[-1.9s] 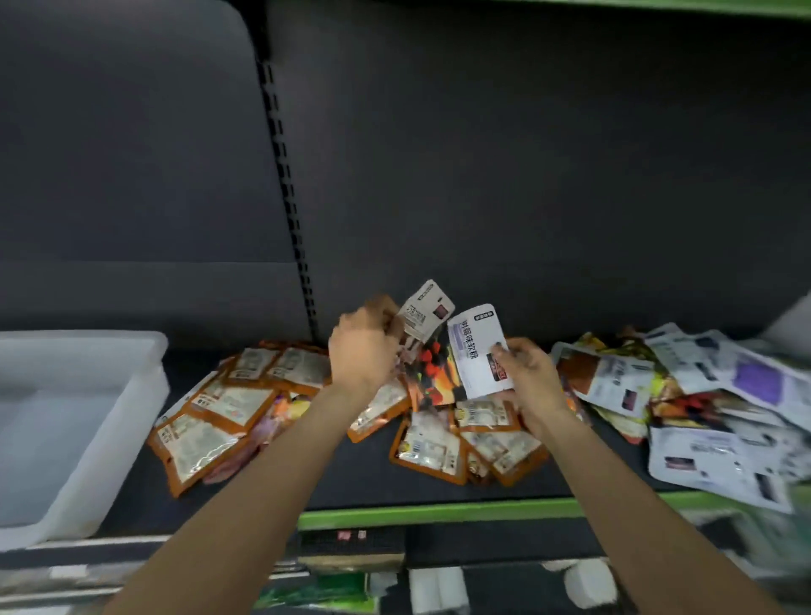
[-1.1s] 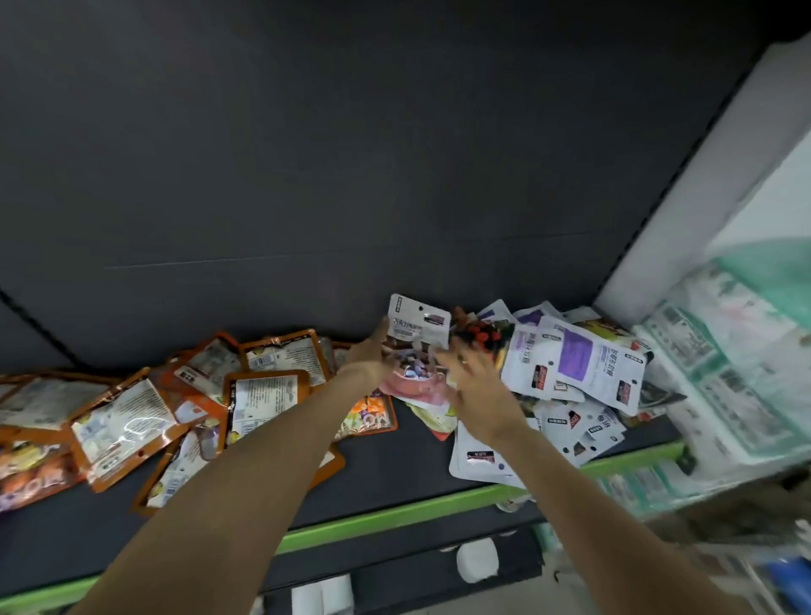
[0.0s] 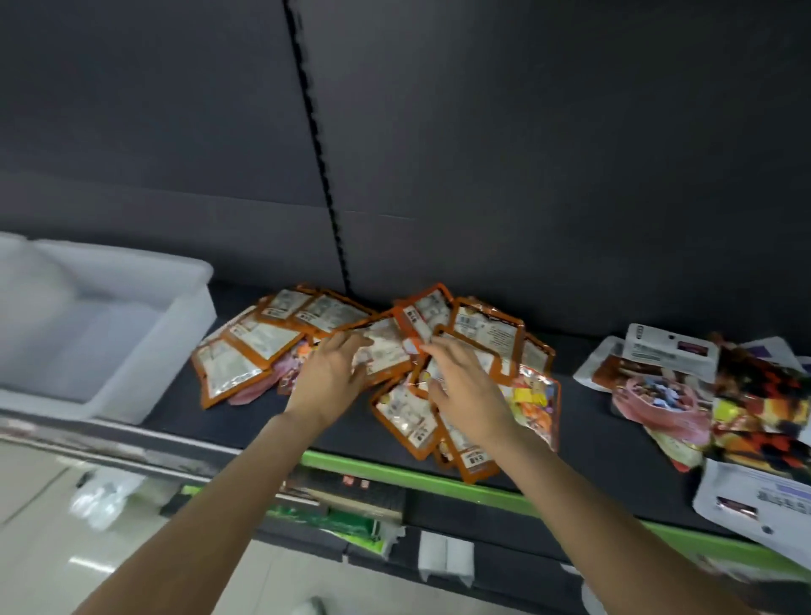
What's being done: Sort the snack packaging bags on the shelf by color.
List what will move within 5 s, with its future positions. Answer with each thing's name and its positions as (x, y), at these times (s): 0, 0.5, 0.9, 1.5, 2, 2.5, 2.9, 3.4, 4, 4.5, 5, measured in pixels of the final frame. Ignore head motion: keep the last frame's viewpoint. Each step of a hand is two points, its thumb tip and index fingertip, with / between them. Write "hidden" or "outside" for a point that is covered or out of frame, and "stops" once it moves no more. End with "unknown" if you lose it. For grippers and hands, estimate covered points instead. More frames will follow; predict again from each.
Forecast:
white and pink chocolate candy bag: (264, 383) (264, 383) (264, 383) (264, 383) (227, 368) (216, 364) (166, 369) stops
orange-edged snack bag: (262, 336) (274, 340) (271, 329) (265, 327) (265, 327) (258, 329) (255, 330) (221, 343) (236, 361) (216, 390) (216, 390)
orange-edged snack bag: (331, 313) (331, 313) (331, 313) (331, 313) (331, 313) (331, 313) (331, 313) (300, 303) (207, 291) (96, 275) (96, 275)
left hand: (360, 367)/(367, 342) (247, 375)/(237, 315) (218, 313)/(233, 304) (236, 389)/(238, 320) (236, 383)/(237, 321) (237, 373)/(234, 321) (231, 335)/(237, 307) (219, 306)/(232, 297) (222, 344)/(226, 337) (235, 332)/(230, 322) (249, 336)/(242, 298)
right hand: (429, 374)/(419, 338) (298, 369)/(305, 325) (281, 369)/(286, 324) (258, 380)/(269, 344) (265, 360)/(272, 358) (335, 334)/(341, 338) (332, 354)/(326, 309) (281, 331)/(313, 300) (290, 299)/(302, 305) (263, 336)/(281, 308) (286, 353)/(304, 323)

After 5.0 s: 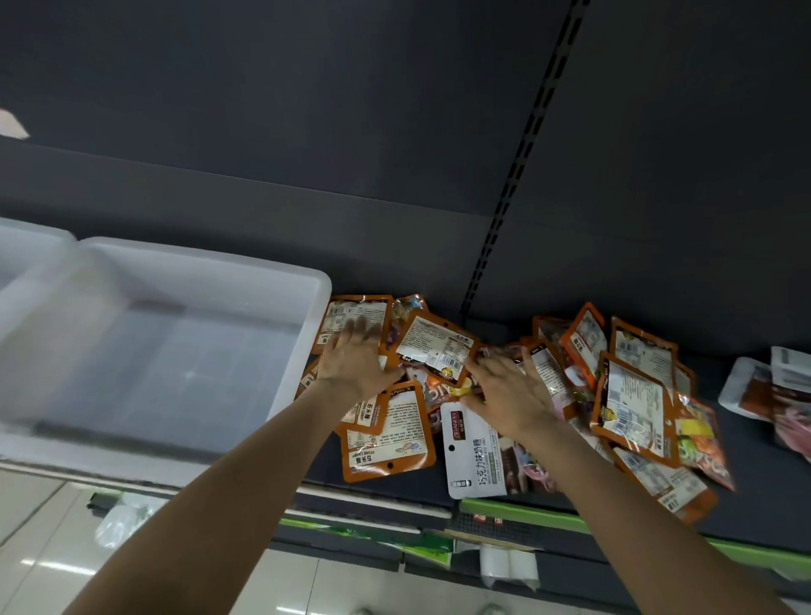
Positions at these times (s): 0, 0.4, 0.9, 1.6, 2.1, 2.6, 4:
white and pink chocolate candy bag: (494, 450) (494, 450) (494, 450) (513, 447) (700, 403) outside (787, 458)
orange bag of colorful candy: (701, 440) (701, 440) (701, 440) (701, 440) (701, 440) (701, 440) (630, 403)
orange-edged snack bag: (435, 346) (434, 328) (424, 331) (416, 333) (396, 332) stops
left hand: (406, 364)/(383, 316) (400, 339)/(429, 309) (370, 325)/(356, 258) (455, 395)/(444, 345) (627, 385)/(636, 331) (676, 440)/(674, 363) (532, 378)/(529, 352)
right hand: (457, 387)/(463, 349) (518, 404)/(499, 382) (425, 372)/(409, 340) (511, 411)/(523, 406) (730, 403)/(752, 402) (751, 425)/(749, 387) (635, 362)/(625, 339)

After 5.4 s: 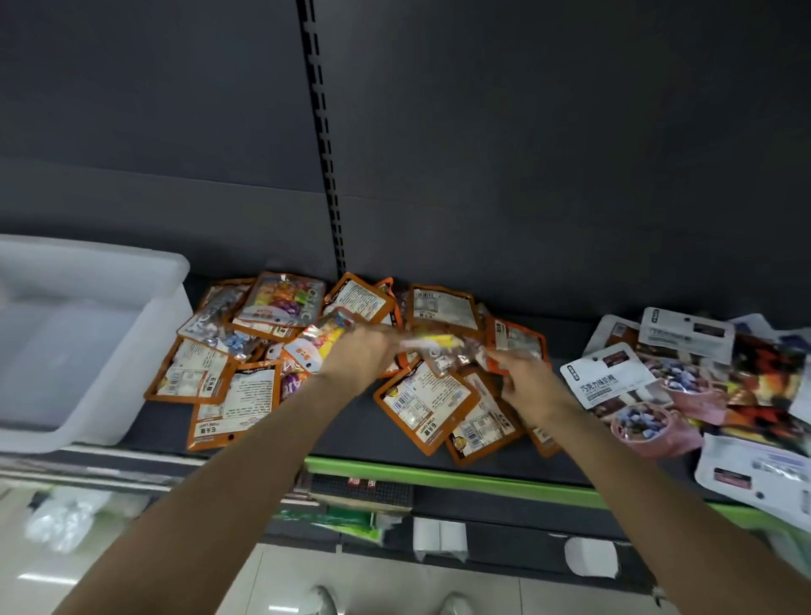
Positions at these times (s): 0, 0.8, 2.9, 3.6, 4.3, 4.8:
white and pink chocolate candy bag: (629, 403) (629, 403) (638, 405) (634, 400) (711, 428) (711, 428)
white bag with red and black berries: (773, 380) (773, 380) (773, 380) (773, 380) (773, 380) (770, 350)
red-orange-edged snack bag: hidden (349, 329) (373, 320) (373, 320) hidden hidden
left hand: (400, 343)/(402, 333) (353, 379)/(318, 321) (500, 416)/(494, 351) (670, 453)/(695, 366) (768, 384)/(766, 358) outside
right hand: (501, 383)/(483, 339) (484, 404)/(466, 359) (621, 412)/(626, 360) (747, 453)/(773, 376) outside outside

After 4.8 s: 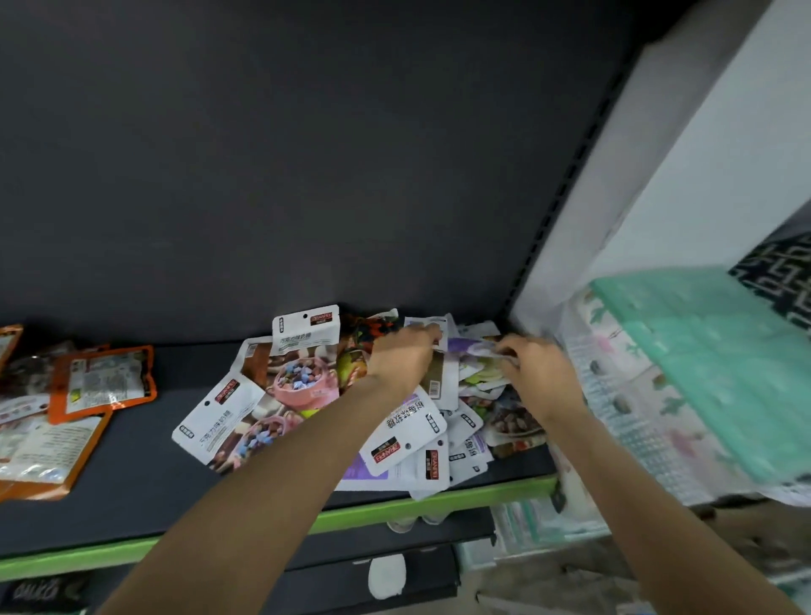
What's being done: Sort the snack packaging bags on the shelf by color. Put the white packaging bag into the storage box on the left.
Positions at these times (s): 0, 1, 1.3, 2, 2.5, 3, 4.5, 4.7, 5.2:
white and purple candy bag: (450, 355) (5, 350) outside hidden hidden hidden outside outside hidden
white and green berry candy bag: (488, 370) (200, 330) outside hidden hidden hidden outside outside hidden
left hand: (416, 344)/(432, 331) outside outside unknown
right hand: (500, 353)/(496, 341) (215, 257)/(218, 261) outside unknown

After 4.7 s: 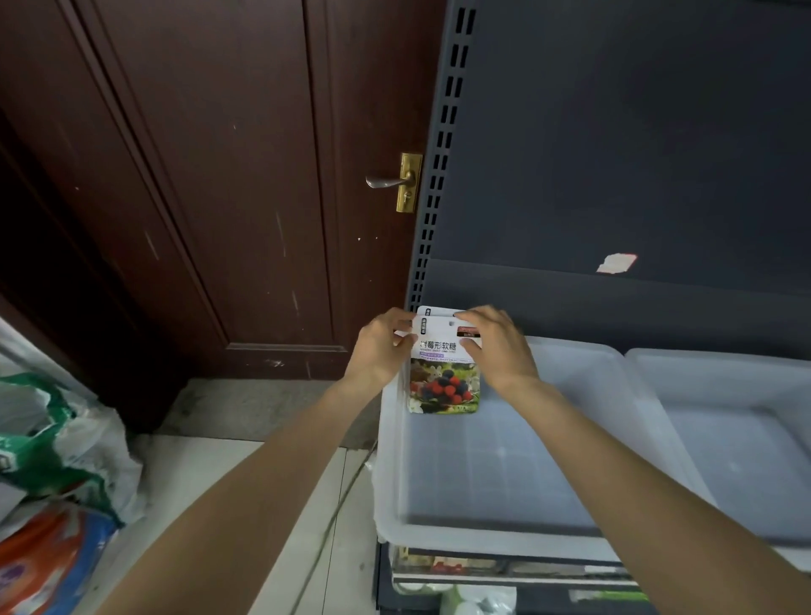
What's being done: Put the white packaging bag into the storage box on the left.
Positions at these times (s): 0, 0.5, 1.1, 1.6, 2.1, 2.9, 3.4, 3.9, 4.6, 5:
white and green berry candy bag: (445, 365) (434, 371) (390, 352) stops
left hand: (413, 334)/(413, 318) (481, 329)/(480, 323) outside outside outside outside outside outside outside outside
right hand: (466, 336)/(458, 310) (544, 363)/(531, 354) outside outside outside outside outside outside outside outside

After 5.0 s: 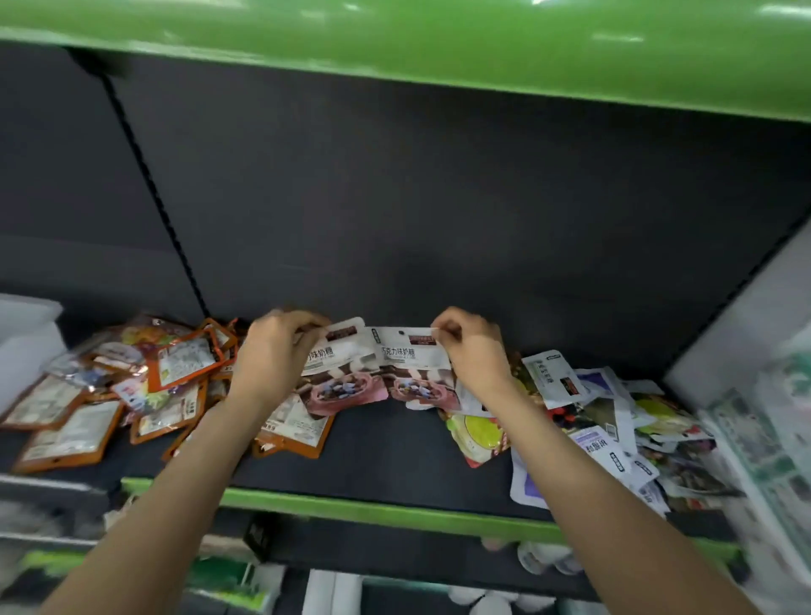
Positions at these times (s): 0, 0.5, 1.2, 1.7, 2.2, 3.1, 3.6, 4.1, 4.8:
white and pink chocolate candy bag: (416, 368) (212, 397) outside outside outside outside outside outside outside
white and pink chocolate candy bag: (340, 368) (83, 448) outside outside outside outside outside outside outside
left hand: (317, 327)/(327, 323) (44, 399)/(69, 384) outside outside outside outside outside outside outside
right hand: (435, 330)/(432, 331) (205, 349)/(195, 355) outside outside outside outside outside outside outside

